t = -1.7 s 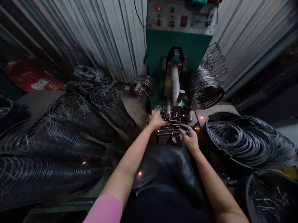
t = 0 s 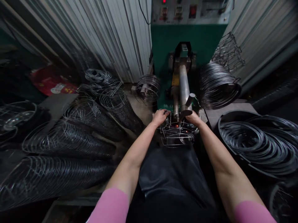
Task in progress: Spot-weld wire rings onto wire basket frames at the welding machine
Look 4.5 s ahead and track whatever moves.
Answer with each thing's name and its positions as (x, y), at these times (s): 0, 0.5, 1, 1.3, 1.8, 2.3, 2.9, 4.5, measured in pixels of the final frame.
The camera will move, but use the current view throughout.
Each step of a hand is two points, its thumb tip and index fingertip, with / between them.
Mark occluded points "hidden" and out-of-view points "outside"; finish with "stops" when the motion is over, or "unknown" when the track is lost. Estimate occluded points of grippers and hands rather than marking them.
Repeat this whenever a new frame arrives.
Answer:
round wire basket frame: (177, 131) (176, 135) (165, 137) (162, 136) (158, 137) (165, 143) (173, 176) (171, 167)
left hand: (169, 111)/(168, 113) (161, 140)/(162, 140) (109, 167)/(113, 166) (114, 171)/(116, 168) (119, 169)/(119, 165) (133, 157)/(136, 147) (162, 162)/(160, 151) (155, 163)/(158, 152)
right hand: (182, 114)/(182, 116) (185, 118)/(187, 121) (173, 131)/(176, 132) (171, 134)/(174, 132) (166, 135)/(171, 134) (185, 149)/(187, 151) (249, 142)/(256, 142) (216, 108)/(217, 111)

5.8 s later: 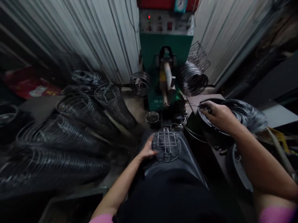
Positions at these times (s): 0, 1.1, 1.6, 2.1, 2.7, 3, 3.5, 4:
wire ring: (198, 124) (166, 144) stops
left hand: (160, 152)/(155, 133) (153, 140)/(152, 136) (155, 154)/(152, 138) (161, 158)/(152, 138) (154, 140)/(154, 134) (154, 140)/(154, 135) (154, 142)/(153, 135) (159, 155)/(152, 134)
right hand: (199, 110)/(198, 107) (179, 138)/(177, 136) (178, 143)/(177, 138) (177, 143)/(177, 138) (179, 139)/(178, 136) (179, 139)/(177, 136) (178, 140)/(176, 136) (178, 141)/(177, 137)

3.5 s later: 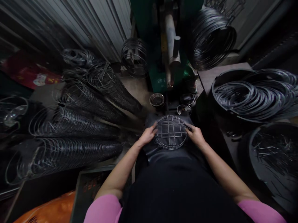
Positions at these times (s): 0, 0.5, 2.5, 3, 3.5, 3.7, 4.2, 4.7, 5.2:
round wire basket frame: (171, 132) (171, 132) (189, 110) (181, 122) (174, 133) (174, 132) (172, 132) stops
wire ring: (171, 133) (171, 133) (189, 110) (181, 122) (174, 133) (174, 132) (172, 132) stops
left hand: (157, 130)/(157, 122) (163, 144)/(155, 121) unknown

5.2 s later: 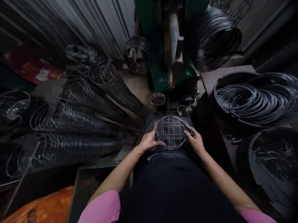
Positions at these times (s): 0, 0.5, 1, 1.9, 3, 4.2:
round wire basket frame: (171, 132) (171, 132) (172, 131) (167, 139) (176, 106) (172, 103)
wire ring: (171, 133) (171, 133) (172, 133) (166, 141) (176, 108) (172, 104)
left hand: (165, 144)/(156, 122) (165, 144)/(157, 123) (160, 115)/(158, 109) (164, 131)/(167, 121) (174, 114)/(175, 100) (171, 108)/(169, 94)
right hand: (185, 131)/(184, 125) (187, 128)/(186, 123) (196, 118)/(196, 118) (199, 125)/(198, 124) (181, 112)/(179, 111) (176, 107)/(172, 107)

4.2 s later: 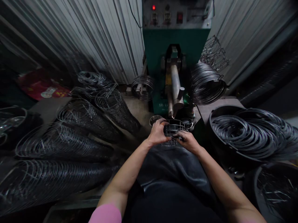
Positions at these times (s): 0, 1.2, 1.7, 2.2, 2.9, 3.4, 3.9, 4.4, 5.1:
round wire basket frame: (171, 133) (172, 124) (171, 122) (169, 121) (172, 134) (173, 135) (174, 135) (175, 138) (171, 129)
wire ring: (171, 134) (172, 126) (171, 123) (169, 124) (172, 137) (173, 138) (174, 138) (175, 140) (171, 130)
left hand: (171, 138)/(169, 124) (171, 125)/(167, 114) (171, 120)/(167, 110) (165, 128)/(154, 115) (169, 143)/(161, 124) (172, 145)/(165, 134) (173, 145)/(168, 133) (173, 146)/(170, 133) (169, 136)/(166, 124)
right hand: (176, 138)/(172, 138) (178, 124)/(176, 121) (179, 119)/(178, 118) (192, 139)/(193, 139) (203, 151)/(203, 151) (202, 148)/(201, 146) (191, 150)/(188, 145) (179, 144)/(175, 143) (174, 134)/(170, 134)

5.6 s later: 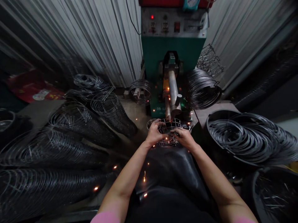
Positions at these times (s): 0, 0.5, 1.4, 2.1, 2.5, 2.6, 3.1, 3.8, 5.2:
round wire basket frame: (169, 133) (170, 127) (165, 124) (169, 141) (172, 141) (172, 142) (172, 139) (169, 132) (166, 126)
wire ring: (169, 134) (170, 129) (166, 126) (169, 144) (172, 144) (172, 144) (172, 141) (169, 133) (167, 129)
left hand: (168, 134)/(165, 124) (168, 131)/(164, 121) (161, 133)/(150, 119) (165, 149)/(161, 133) (170, 151)/(169, 138) (170, 151)/(169, 136) (168, 145)/(167, 132) (168, 133)/(167, 121) (162, 130)/(151, 119)
right hand: (172, 133)/(169, 132) (179, 134)/(180, 131) (193, 144)/(194, 143) (188, 155)/(186, 151) (177, 146)/(174, 144) (177, 149)/(171, 146) (176, 146)/(169, 143) (175, 134)/(169, 131) (194, 150)/(194, 149)

